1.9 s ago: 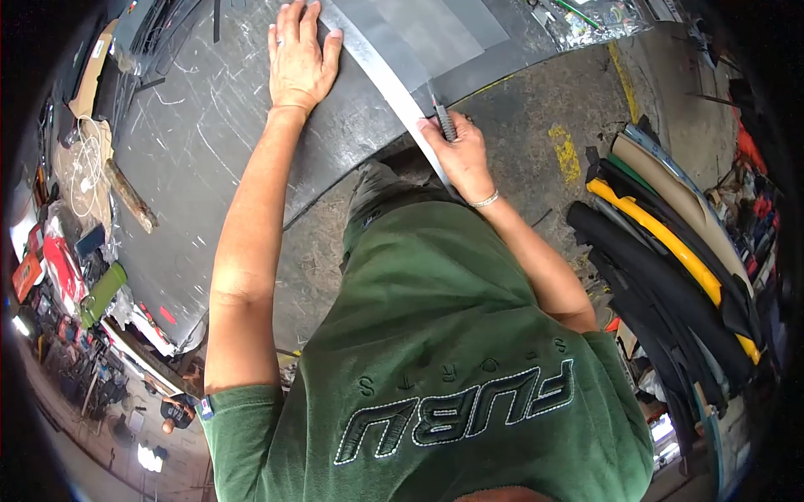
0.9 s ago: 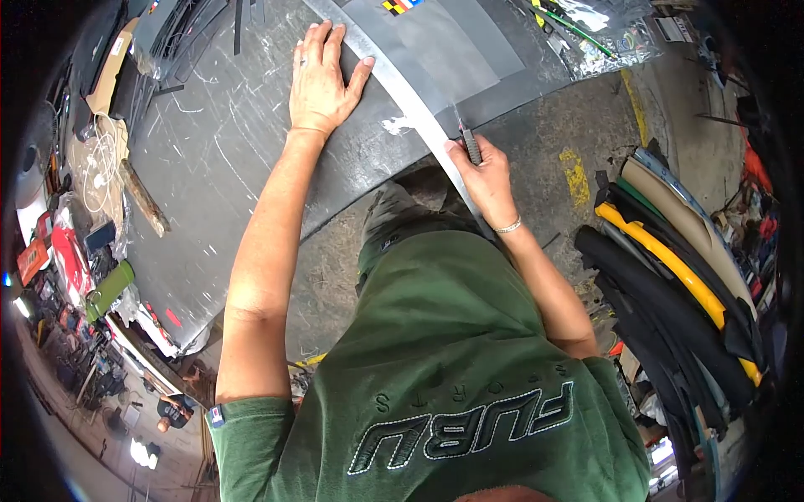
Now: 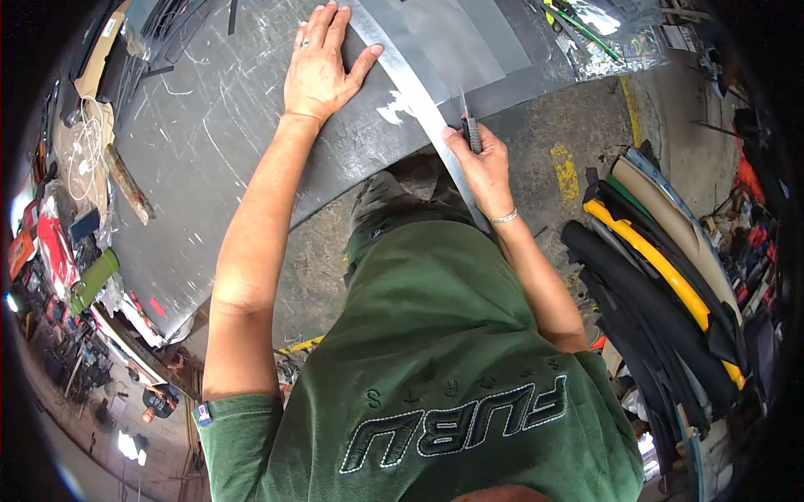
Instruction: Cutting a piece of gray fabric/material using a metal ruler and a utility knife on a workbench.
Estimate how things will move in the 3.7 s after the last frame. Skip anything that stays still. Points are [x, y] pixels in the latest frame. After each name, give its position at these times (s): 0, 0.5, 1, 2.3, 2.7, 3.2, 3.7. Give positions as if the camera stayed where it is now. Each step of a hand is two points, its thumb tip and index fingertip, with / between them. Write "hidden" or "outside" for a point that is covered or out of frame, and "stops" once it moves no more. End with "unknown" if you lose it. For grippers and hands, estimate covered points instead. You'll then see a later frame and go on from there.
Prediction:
left hand: [381, 50]/[346, 8] [390, 55]/[353, 4] [378, 64]/[349, 9] [387, 72]/[344, 10] unknown

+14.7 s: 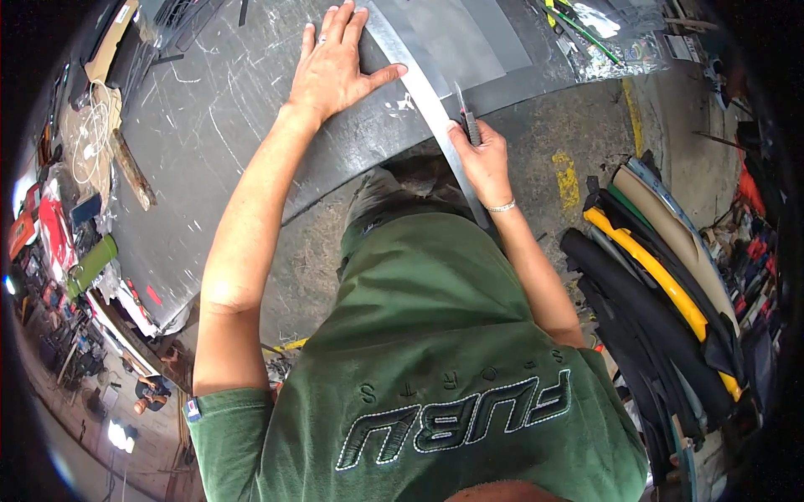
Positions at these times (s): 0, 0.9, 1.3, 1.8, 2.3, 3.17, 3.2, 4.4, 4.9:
long metal ruler: [420, 88] [415, 86] [417, 87] [422, 91] [425, 97] [434, 100] [428, 100] hidden [438, 104]
utility knife: [470, 123] [461, 114] [462, 113] [485, 120] [409, 28] [403, 22] [398, 23] [446, 95] [485, 128]
left hand: [406, 71]/[360, 9] [405, 76]/[360, 5] [405, 75]/[361, 4] [409, 74]/[366, 5] [415, 75]/[372, 5] [405, 80]/[372, 21] [409, 74]/[374, 14] unknown
right hand: [451, 127]/[457, 129] [446, 121]/[453, 122] [447, 120]/[454, 125] [467, 125]/[479, 126] [432, 54]/[426, 15] [421, 38]/[407, 6] [420, 38]/[405, 6] [463, 114]/[450, 75] [478, 128]/[469, 79]

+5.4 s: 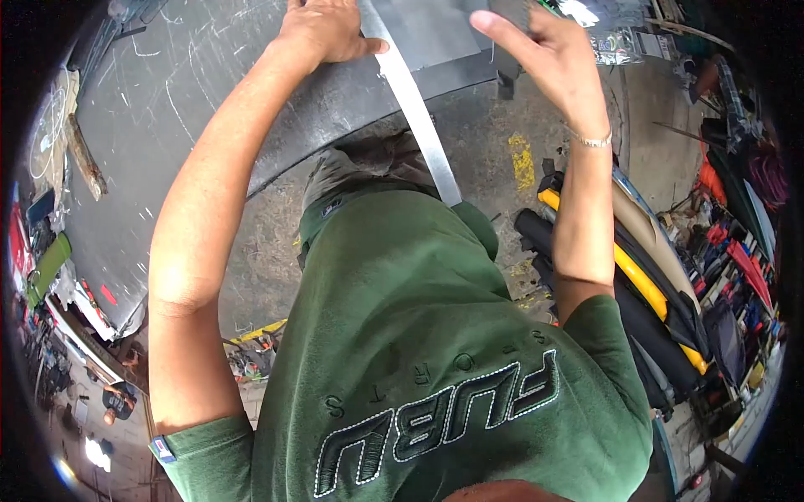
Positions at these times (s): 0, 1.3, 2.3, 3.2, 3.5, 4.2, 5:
long metal ruler: [398, 75] [392, 84] [406, 70] outside outside [473, 18] [473, 18]
utility knife: hidden hidden hidden [484, 108] [509, 62] [642, 73] [508, 94]
gray fabric sheet with flag patch: [433, 21] [433, 21] [433, 21] [433, 21] outside outside outside
left hand: [376, 48]/outside [348, 39]/outside [381, 46]/outside [363, 40]/outside [360, 41]/[335, 5] [369, 62]/[344, 21] [347, 41]/[320, 3]
right hand: [496, 38]/[503, 14] outside outside [476, 113]/[497, 114] [497, 67]/[519, 66] [644, 85]/[648, 71] [505, 98]/[513, 95]

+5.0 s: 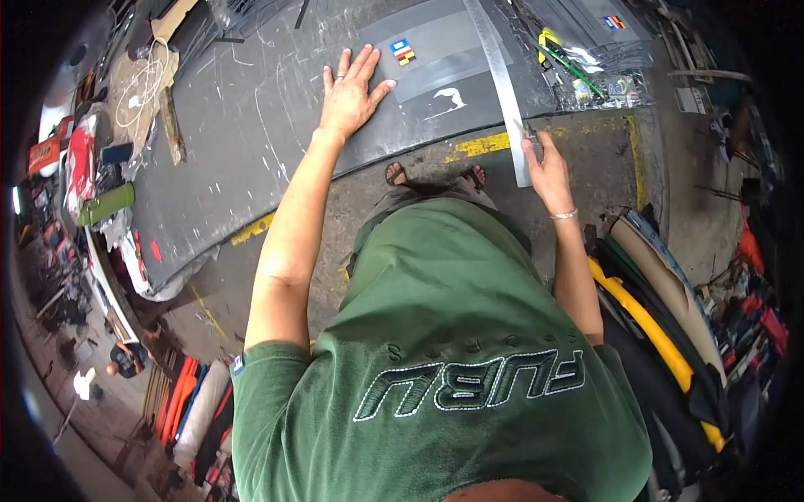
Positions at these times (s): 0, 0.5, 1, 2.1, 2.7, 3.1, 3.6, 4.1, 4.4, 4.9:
long metal ruler: [498, 70] [487, 70] [414, 109] stops
utility knife: [534, 142] [525, 189] [473, 211] [456, 175] [449, 163] stops
gray fabric sheet with flag patch: [436, 48] [437, 55] [447, 66] stops
left hand: [402, 84]/[383, 50] [416, 89]/[400, 53] [396, 82]/[372, 40] [400, 80]/[383, 37] stops
right hand: [530, 144]/[540, 144] [510, 174]/[512, 188] [458, 203]/[472, 212] [440, 168]/[450, 174] [439, 156]/[449, 154] [438, 156]/[445, 137] [437, 151]/[444, 138] [435, 151]/[441, 139] [437, 154]/[441, 139] [438, 158]/[441, 139]

